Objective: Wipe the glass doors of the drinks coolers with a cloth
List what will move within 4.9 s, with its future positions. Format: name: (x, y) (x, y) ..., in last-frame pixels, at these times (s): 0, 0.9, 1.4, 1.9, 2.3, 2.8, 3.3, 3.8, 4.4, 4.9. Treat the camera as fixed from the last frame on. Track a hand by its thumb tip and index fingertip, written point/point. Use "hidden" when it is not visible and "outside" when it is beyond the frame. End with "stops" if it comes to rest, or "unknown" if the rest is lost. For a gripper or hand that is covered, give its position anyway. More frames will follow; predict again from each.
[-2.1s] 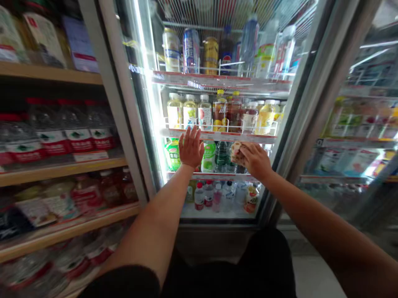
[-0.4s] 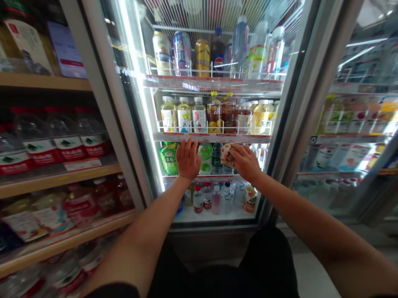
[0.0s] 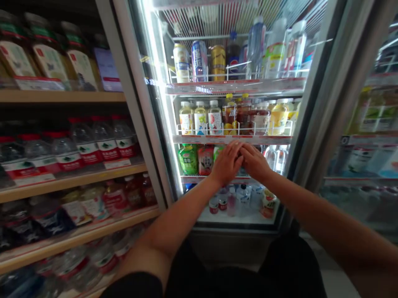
beige patterned cleaning cloth: (237, 149) (245, 127) (220, 127) (227, 122) (217, 120) (229, 128) (223, 127) (222, 131) (213, 124) (213, 131)
left hand: (240, 157)/(243, 142) (245, 146)/(254, 127) (221, 146)/(228, 133) (220, 138)/(232, 128) (208, 136)/(222, 125) (219, 140)/(231, 127) (213, 140)/(224, 128) (212, 141)/(226, 129) (205, 138)/(213, 125) (205, 143)/(214, 131)
right hand: (241, 156)/(233, 147) (244, 138)/(240, 130) (251, 146)/(249, 130) (255, 126)/(261, 108) (254, 131)/(260, 112) (257, 134)/(260, 117) unknown

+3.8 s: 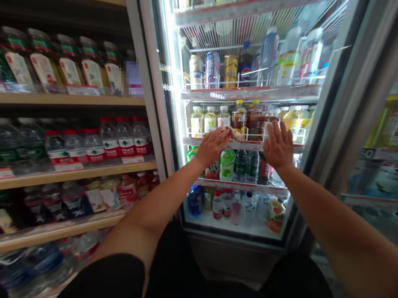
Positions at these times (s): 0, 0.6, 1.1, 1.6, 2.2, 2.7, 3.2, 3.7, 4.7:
beige patterned cleaning cloth: (229, 135) (220, 128) (220, 135) (220, 136) (218, 133) (217, 133) (218, 133) stops
left hand: (218, 144)/(232, 134) (212, 141)/(220, 129) (211, 146)/(221, 135) stops

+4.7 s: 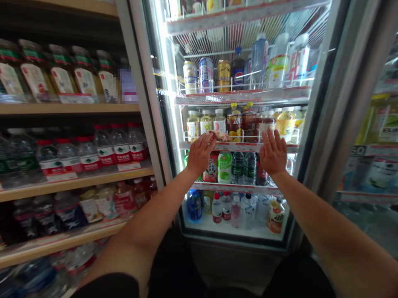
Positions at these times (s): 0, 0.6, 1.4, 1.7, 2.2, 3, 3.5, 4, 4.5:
beige patterned cleaning cloth: (216, 138) (216, 138) (217, 140) (217, 141) (217, 143) (220, 141) (226, 130) (220, 126) (229, 135)
left hand: (208, 149)/(216, 138) (209, 149)/(216, 139) (209, 152)/(217, 142) (209, 153)/(218, 142) (210, 154)/(218, 143) (214, 152)/(221, 142) (217, 143)/(228, 130) (213, 138)/(224, 128) (219, 145)/(230, 136)

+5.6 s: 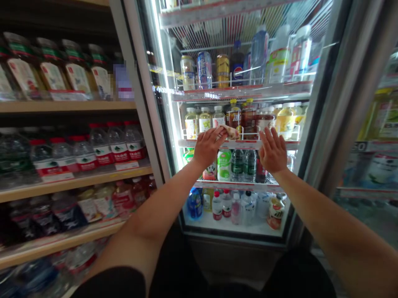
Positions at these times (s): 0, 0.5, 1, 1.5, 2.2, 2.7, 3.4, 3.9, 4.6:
beige patterned cleaning cloth: (227, 132) (228, 136) (228, 138) (228, 146) (234, 141) (211, 125) (204, 135) (210, 154) (202, 155)
left hand: (218, 143)/(227, 134) (219, 146)/(229, 137) (221, 149)/(229, 141) (221, 155)/(229, 148) (224, 148)/(236, 140) (208, 143)/(214, 129) (203, 149)/(210, 137) (201, 161)/(213, 153) (197, 164)/(205, 154)
right hand: (262, 147)/(261, 131) (262, 149)/(262, 133) (262, 151)/(262, 136) (263, 168)/(263, 154) (261, 148)/(260, 133) (250, 139)/(255, 121) stops

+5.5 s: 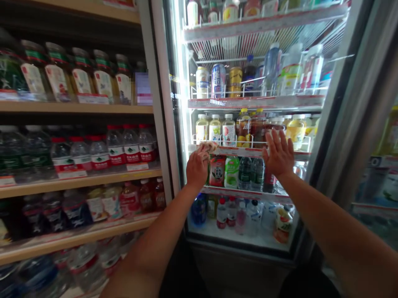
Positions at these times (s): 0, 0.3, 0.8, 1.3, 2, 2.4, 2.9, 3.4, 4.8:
beige patterned cleaning cloth: (206, 151) (210, 153) (210, 151) (220, 159) (217, 149) (215, 150) (228, 150) (230, 152) (227, 139)
left hand: (205, 161)/(208, 156) (206, 163)/(213, 156) (208, 166)/(213, 154) (212, 168)/(218, 158) (212, 162)/(217, 152) (210, 161)/(215, 151) (222, 159)/(213, 143) (212, 162)/(208, 149) (212, 163)/(209, 150)

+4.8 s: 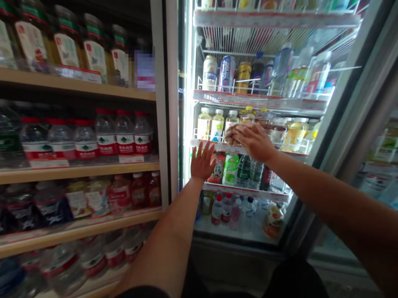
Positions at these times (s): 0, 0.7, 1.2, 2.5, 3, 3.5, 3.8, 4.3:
beige patterned cleaning cloth: (235, 135) (251, 137) (265, 133) (274, 126) (246, 126) (238, 115) (229, 119) (234, 120)
right hand: (240, 137)/(231, 134) (256, 140)/(247, 133) (269, 137)/(262, 132) (280, 130)/(273, 121) (251, 132)/(242, 127) (242, 125)/(232, 112) (234, 127)/(225, 119) (238, 128)/(230, 122)

